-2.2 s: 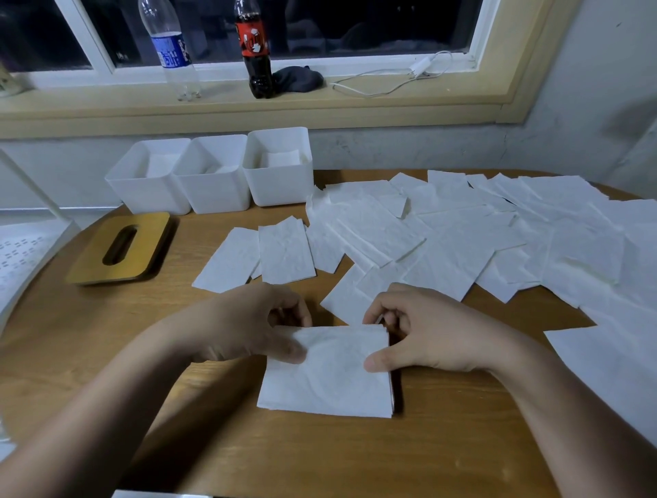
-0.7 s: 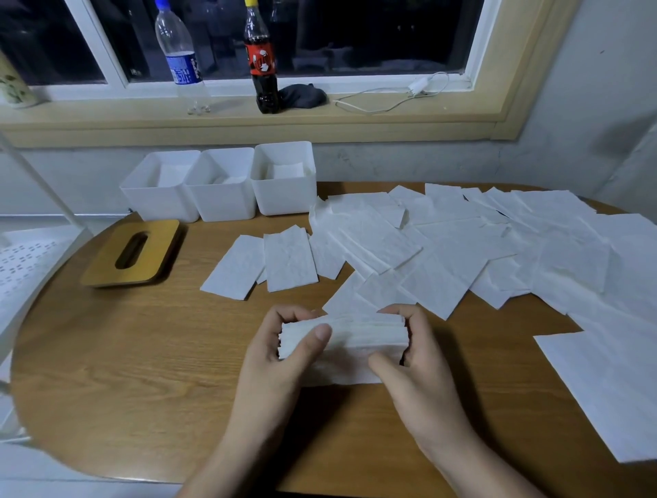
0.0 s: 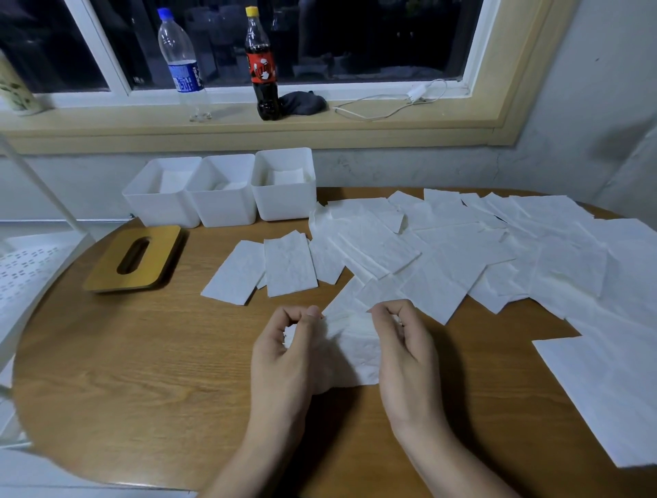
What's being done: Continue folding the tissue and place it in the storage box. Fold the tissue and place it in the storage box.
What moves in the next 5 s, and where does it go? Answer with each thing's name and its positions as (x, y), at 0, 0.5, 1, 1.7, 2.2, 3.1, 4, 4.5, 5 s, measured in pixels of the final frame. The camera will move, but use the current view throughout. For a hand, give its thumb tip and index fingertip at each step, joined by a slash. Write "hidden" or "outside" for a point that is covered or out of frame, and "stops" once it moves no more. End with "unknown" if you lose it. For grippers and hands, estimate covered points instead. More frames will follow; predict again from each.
thick stack of white tissues: (344, 351) (345, 349) (331, 290) (246, 172) (222, 172) (229, 181) stops
white folded tissue: (235, 272) (235, 272) (235, 272) (235, 272) (235, 272) (235, 272) (236, 260) (215, 301) (318, 359)
white folded tissue: (291, 266) (291, 266) (291, 266) (291, 266) (291, 266) (291, 266) (272, 248) (275, 254) (301, 262)
left hand: (311, 307)/(319, 326) (337, 370)/(321, 334) (326, 295)/(316, 279) (237, 163)/(228, 177) (214, 162)/(204, 162) (225, 180)/(222, 163) (245, 290)/(237, 275) (212, 324)/(198, 328) (296, 380)/(291, 378)
right hand: (378, 309)/(371, 325) (362, 356)/(370, 327) (350, 278)/(353, 262) (256, 142)/(253, 127) (233, 153)/(234, 149) (240, 148)/(230, 150) (275, 280)/(274, 268) (292, 270)/(295, 277) (341, 263)/(341, 269)

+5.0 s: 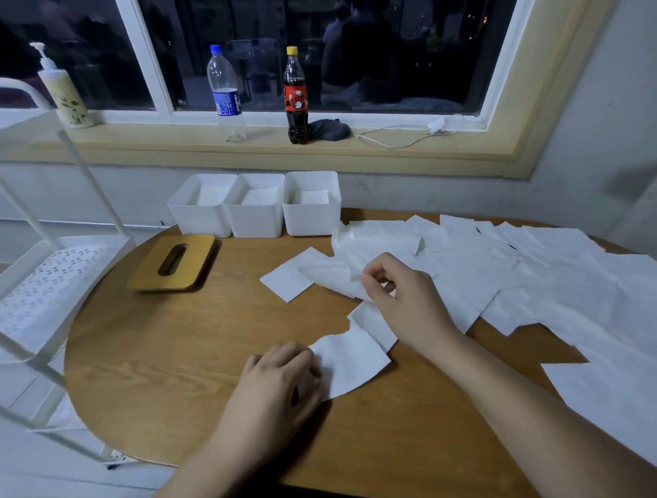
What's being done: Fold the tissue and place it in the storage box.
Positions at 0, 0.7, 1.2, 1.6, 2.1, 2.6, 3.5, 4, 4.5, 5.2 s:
white folded tissue: (347, 361) (398, 437) (398, 437) hidden hidden hidden hidden hidden hidden hidden
white folded tissue: (334, 275) (376, 345) (378, 386) (375, 409) stops
white folded tissue: (289, 277) (289, 277) (289, 277) (289, 277) (289, 277) (289, 277) (299, 289) (283, 363) (300, 363) hidden
white folded tissue: hidden hidden (379, 328) (379, 328) (379, 328) (374, 323) (364, 314) (342, 332) (304, 326) (300, 341)
left hand: (321, 383)/(316, 381) (349, 372)/(323, 318) (353, 382)/(351, 370) (343, 392)/(329, 384) (350, 397)/(331, 375) (324, 321)/(313, 314) (282, 313)/(283, 307) (304, 356)/(299, 334) (288, 331)/(279, 326) (279, 334)/(265, 318)
right hand: (366, 278)/(366, 284) (420, 339)/(419, 346) (417, 376)/(417, 368) (411, 396)/(417, 376) (418, 399)/(427, 377) (368, 338)/(372, 328) (373, 321)/(378, 330) (376, 307)/(369, 315) (338, 308)/(344, 307) (334, 330)/(345, 317)

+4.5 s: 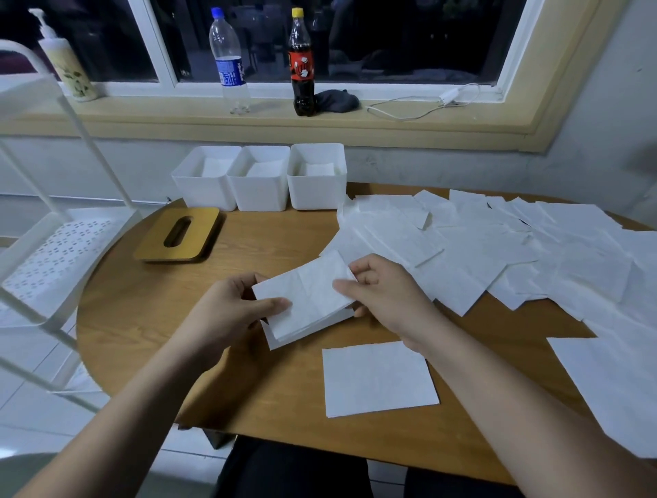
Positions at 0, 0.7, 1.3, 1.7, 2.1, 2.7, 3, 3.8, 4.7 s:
white folded tissue: (306, 295) (303, 310) (304, 311) (311, 298) (335, 307) (382, 373) (381, 375) stops
white folded tissue: (342, 245) (342, 245) (342, 245) (342, 245) (342, 245) (342, 245) (342, 245) (356, 249) (329, 291)
white folded tissue: (417, 290) (417, 290) (417, 290) (417, 290) (417, 290) (417, 290) (417, 290) (401, 284) (356, 278)
left hand: (290, 300)/(281, 294) (282, 303)/(268, 288) (278, 309)/(268, 294) (278, 288)/(278, 277) (290, 287)/(286, 272) (334, 350)/(329, 340) (336, 354)/(331, 337) (353, 266)/(349, 263) (332, 272)/(323, 256)
right hand: (340, 277)/(346, 277) (337, 301)/(347, 288) (336, 301)/(349, 284) (335, 293)/(345, 265) (375, 299)/(373, 298) (416, 360)/(423, 345) (413, 361)/(427, 333) (410, 300)/(414, 308) (359, 287)/(365, 295)

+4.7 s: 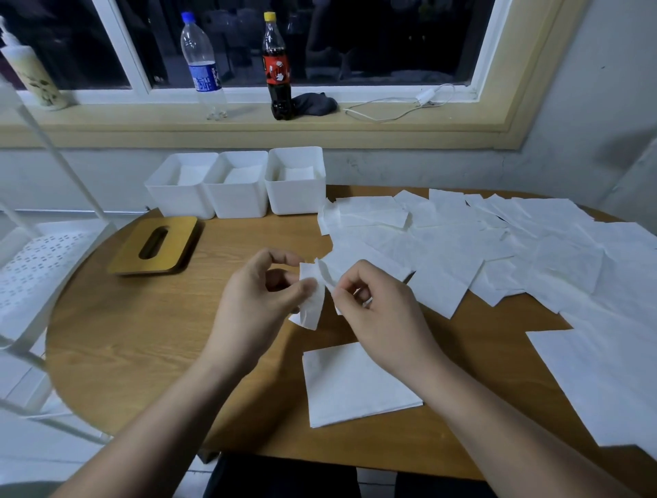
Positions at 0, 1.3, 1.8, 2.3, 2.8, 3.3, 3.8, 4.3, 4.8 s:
white folded tissue: (330, 284) (333, 282) (338, 310) (364, 380) (366, 381) (365, 379) (366, 378) (364, 377) (382, 375)
left hand: (310, 278)/(300, 263) (309, 264)/(313, 254) (291, 285)/(297, 264) (320, 367)/(320, 352) (324, 366)/(319, 353) (321, 363)/(314, 355) (318, 355)/(313, 356) (323, 353)/(317, 345) (353, 305)/(353, 303)
right hand: (337, 292)/(343, 300) (341, 280)/(362, 241) (367, 319)/(365, 296) (384, 356)/(385, 323) (388, 364)/(392, 329) (386, 363)/(401, 346) (400, 339)/(404, 345) (397, 343)/(400, 343) (393, 299)/(392, 289)

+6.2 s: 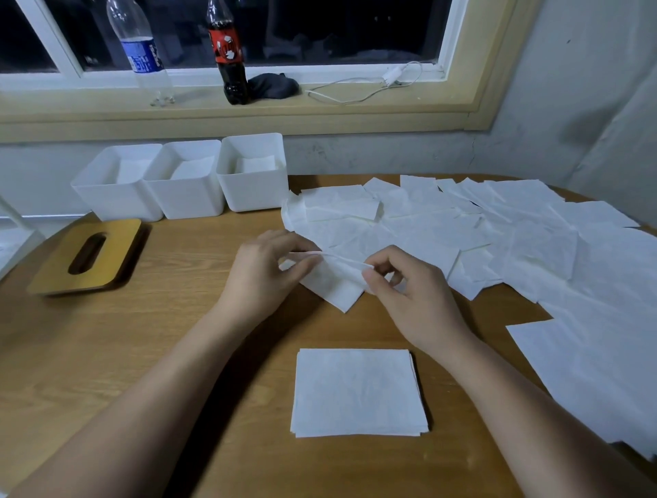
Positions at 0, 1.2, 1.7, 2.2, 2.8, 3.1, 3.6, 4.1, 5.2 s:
white folded tissue: (331, 261) (355, 390) (355, 390) (355, 390) hidden hidden hidden hidden hidden
white folded tissue: (337, 289) (337, 289) (335, 280) (338, 287) (353, 386) (353, 393) (354, 391) (354, 391) hidden
white folded tissue: (431, 257) (431, 257) (431, 257) (431, 257) (431, 257) (431, 257) (414, 282) (385, 298) (357, 383)
left hand: (314, 257)/(315, 257) (324, 350)/(307, 337) (317, 295)/(315, 288) (331, 293)/(325, 279) (333, 347)/(328, 350) (335, 362)/(317, 355) (323, 317)/(315, 316) (342, 323)/(345, 289) (331, 357)/(312, 359)
right hand: (369, 272)/(368, 277) (402, 353)/(407, 342) (343, 318)/(346, 299) (372, 287)/(370, 292) (401, 359)/(400, 357) (396, 368)/(403, 357) (408, 307)/(412, 297) (393, 316)/(398, 323) (396, 372)/(395, 349)

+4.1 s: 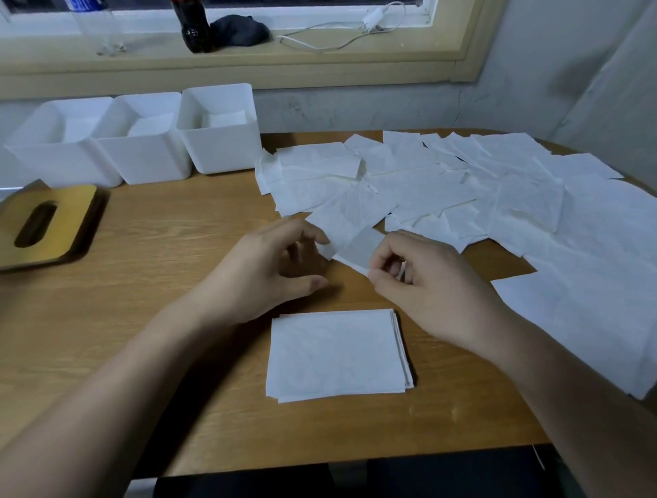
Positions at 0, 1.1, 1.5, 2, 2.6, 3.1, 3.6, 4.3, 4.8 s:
white folded tissue: (365, 253) (338, 345) (336, 354) (338, 353) (338, 353) (338, 353) (338, 353) hidden hidden
white folded tissue: (347, 214) (347, 214) (347, 214) (347, 214) (328, 249) (328, 247) (333, 227) (334, 333) (335, 350)
white folded tissue: hidden hidden hidden hidden (363, 210) (337, 251) stops
left hand: (322, 286)/(325, 249) (310, 320)/(291, 323) (303, 329)/(276, 326) (296, 260)/(288, 263) (297, 263)/(294, 256) (293, 261)/(291, 256) (304, 246)/(303, 239) (298, 313)/(282, 317) (299, 333)/(277, 316)
right hand: (376, 275)/(381, 282) (380, 332)/(379, 309) (377, 349)/(376, 304) (341, 260)/(340, 245) (329, 263)/(336, 254) (349, 257)/(354, 264) (379, 219)/(370, 224) (379, 340)/(387, 317) (378, 362)/(384, 290)

